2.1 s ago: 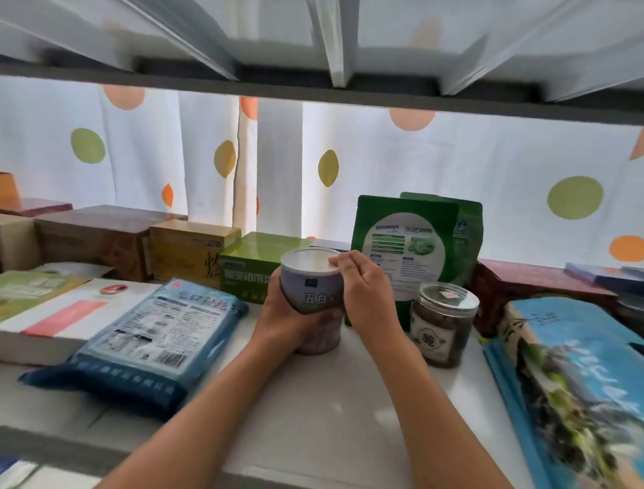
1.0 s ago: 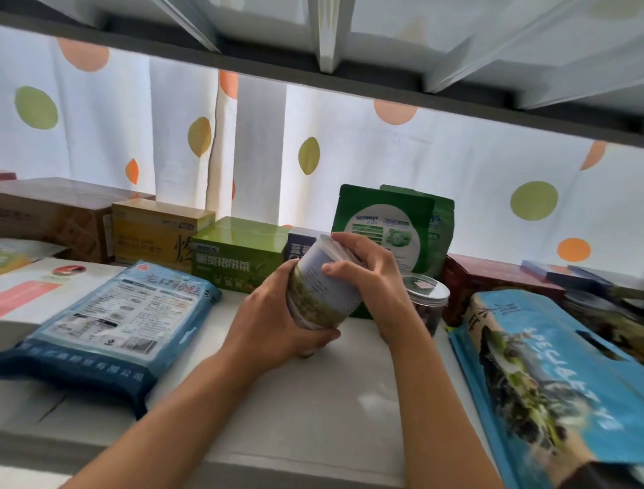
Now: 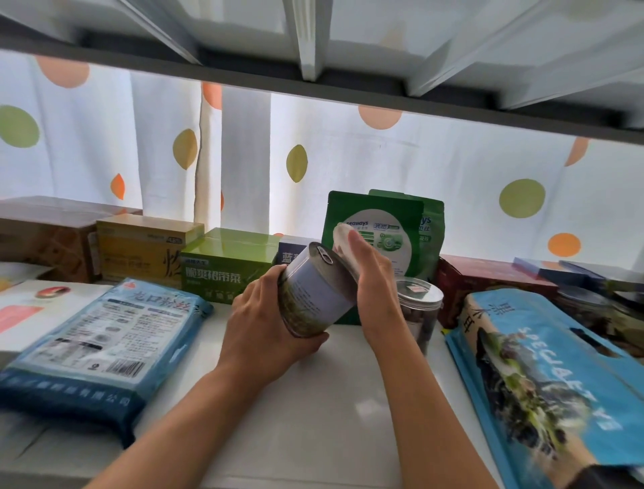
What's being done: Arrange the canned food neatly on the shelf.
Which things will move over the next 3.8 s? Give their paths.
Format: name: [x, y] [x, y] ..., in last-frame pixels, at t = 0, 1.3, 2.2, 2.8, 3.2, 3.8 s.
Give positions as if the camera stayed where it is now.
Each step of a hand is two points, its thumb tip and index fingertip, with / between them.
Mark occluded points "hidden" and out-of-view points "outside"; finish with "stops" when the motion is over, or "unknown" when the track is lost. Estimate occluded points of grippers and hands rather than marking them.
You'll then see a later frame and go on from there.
lavender pull-tab can: [316, 289] [316, 280] [314, 288] [311, 289] [320, 286] [298, 295]
translucent white plastic lid: [345, 249] [360, 255] [336, 268] [332, 269] [333, 263] [301, 259]
clear jar with white label and silver rim: [417, 312] [417, 312] [417, 312] [417, 312] [417, 312] [406, 322]
left hand: [328, 339]/[287, 266] [324, 325]/[283, 261] [317, 329]/[287, 266] [317, 324]/[285, 264] [337, 327]/[286, 272] [318, 316]/[273, 277]
right hand: [350, 229]/[331, 230] [361, 225]/[349, 217] [332, 248]/[321, 232] [323, 243]/[314, 232] [356, 245]/[336, 249] [395, 320]/[423, 290]

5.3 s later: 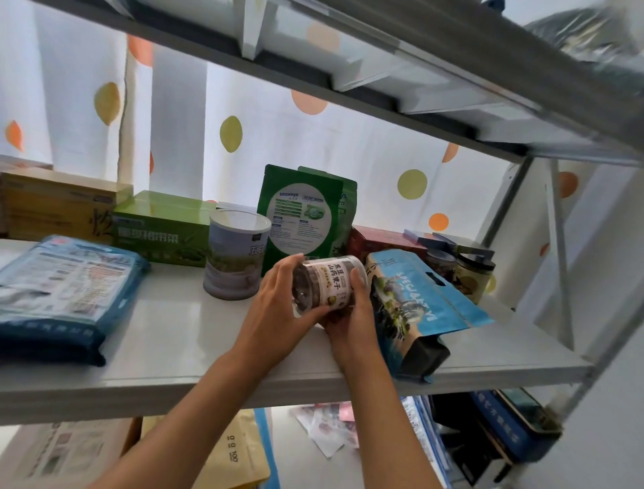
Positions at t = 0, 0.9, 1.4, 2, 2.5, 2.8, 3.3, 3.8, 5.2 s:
clear jar with white label and silver rim: [328, 284] [322, 286] [313, 284] [307, 290] [292, 282] stops
yellow jar with black lid: [470, 277] [470, 277] [470, 277] [470, 277] [470, 277] [470, 277] [470, 277] [481, 282] [504, 290]
left hand: [328, 308]/[302, 255] [328, 303]/[298, 258] [314, 314]/[295, 268] [317, 309]/[290, 271] [304, 310]/[300, 262] [346, 316]/[352, 270] [515, 313]/[525, 275] [481, 298]/[474, 285] [513, 300]/[483, 293]
right hand: [348, 271]/[329, 271] [322, 294]/[327, 278] [323, 311]/[327, 273] [324, 300]/[328, 282] [333, 293]/[328, 276] [404, 285]/[396, 269] [508, 287]/[504, 277] [484, 297]/[488, 278] [519, 281]/[489, 285]

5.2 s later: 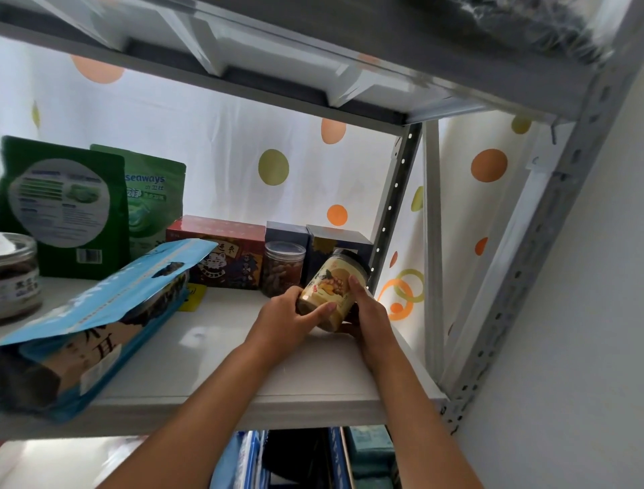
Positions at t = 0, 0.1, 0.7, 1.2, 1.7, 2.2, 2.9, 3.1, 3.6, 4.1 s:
yellow jar with black lid: [333, 289] [333, 288] [338, 286] [339, 290] [332, 294] [337, 290] [346, 295] [345, 293] [348, 287] [348, 287]
left hand: [332, 303]/[313, 295] [332, 305]/[310, 290] [339, 315]/[317, 286] [334, 326]/[308, 278] [334, 324]/[310, 272] [338, 316]/[316, 273] [319, 310]/[313, 280] [306, 306]/[304, 284] [266, 291]/[266, 273] [265, 294]/[260, 271]
right hand: [349, 277]/[340, 286] [349, 277]/[338, 285] [347, 282]/[340, 282] [345, 283]/[338, 281] [344, 290]/[336, 280] [346, 293]/[341, 282] [338, 293]/[371, 277] [339, 290]/[370, 272] [289, 271]/[288, 248] [267, 273]/[285, 248]

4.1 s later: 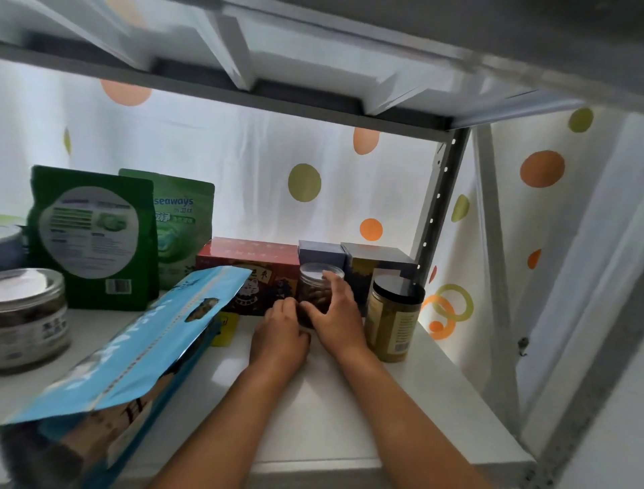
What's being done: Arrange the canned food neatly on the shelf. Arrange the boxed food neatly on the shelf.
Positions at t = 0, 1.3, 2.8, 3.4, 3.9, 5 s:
small clear jar of brown snacks: [318, 290] [319, 287] [319, 294] [319, 306] hidden hidden
left hand: [302, 323]/[295, 298] [330, 314]/[297, 271] [336, 327]/[297, 272] [322, 342]/[307, 305] [237, 340]/[242, 303] unknown
right hand: [305, 300]/[322, 271] [329, 280]/[329, 267] [297, 303]/[328, 271] [303, 318]/[342, 275] [268, 300]/[289, 259] unknown

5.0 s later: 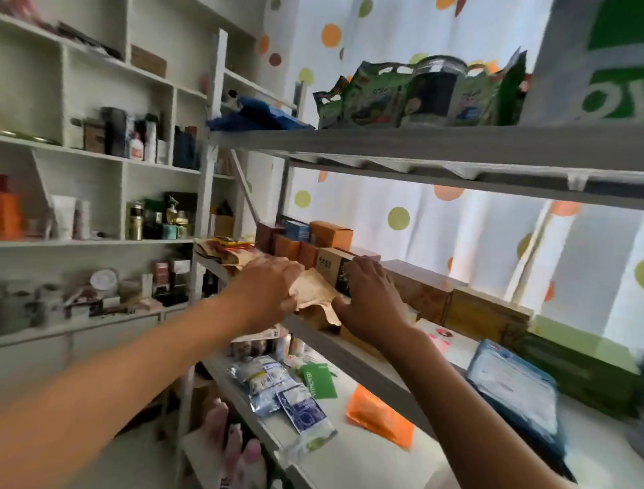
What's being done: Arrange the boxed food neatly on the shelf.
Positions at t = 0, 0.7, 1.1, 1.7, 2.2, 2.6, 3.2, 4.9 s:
maroon box: [268, 237] [268, 237] [268, 237] [266, 239] [262, 234] [259, 212] [228, 200] [87, 436]
left hand: [302, 290]/[307, 257] [222, 227]/[226, 217] [221, 218]/[224, 217] [250, 223]/[251, 225] [253, 204]/[258, 221] [246, 194]/[253, 191] [207, 198]/[213, 177] [31, 367]/[91, 368]
right hand: [332, 298]/[341, 264] [254, 237]/[261, 226] [252, 221]/[261, 210] [267, 233]/[274, 223] [262, 231]/[268, 227] [261, 208]/[260, 201] [215, 184]/[225, 183] [71, 429]/[98, 450]

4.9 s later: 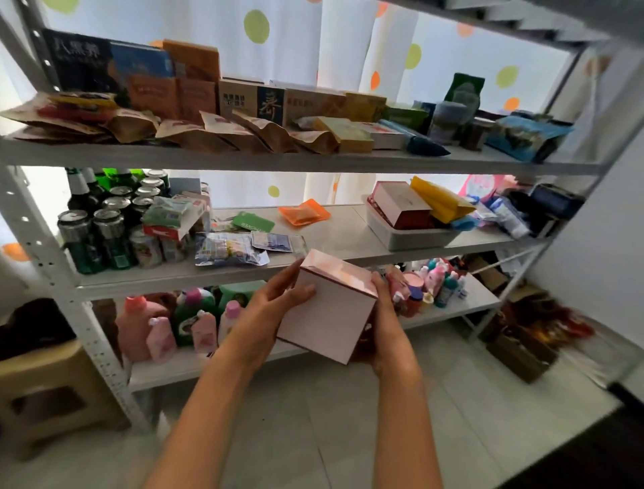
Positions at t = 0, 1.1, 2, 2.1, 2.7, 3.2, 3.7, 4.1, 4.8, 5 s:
maroon box: [327, 305] [319, 300] [337, 296] [335, 298] [327, 305] [273, 316] [195, 238] [80, 80] outside outside
left hand: [317, 285]/[311, 262] [301, 270]/[303, 267] [310, 277]/[307, 284] [309, 276]/[309, 292] [324, 335]/[294, 286] [278, 358]/[253, 290] [192, 255]/[169, 206] [66, 72]/[51, 32] outside outside
right hand: [375, 276]/[348, 296] [361, 272]/[323, 285] [373, 287]/[359, 288] [366, 293]/[360, 291] [356, 293]/[330, 307] unknown

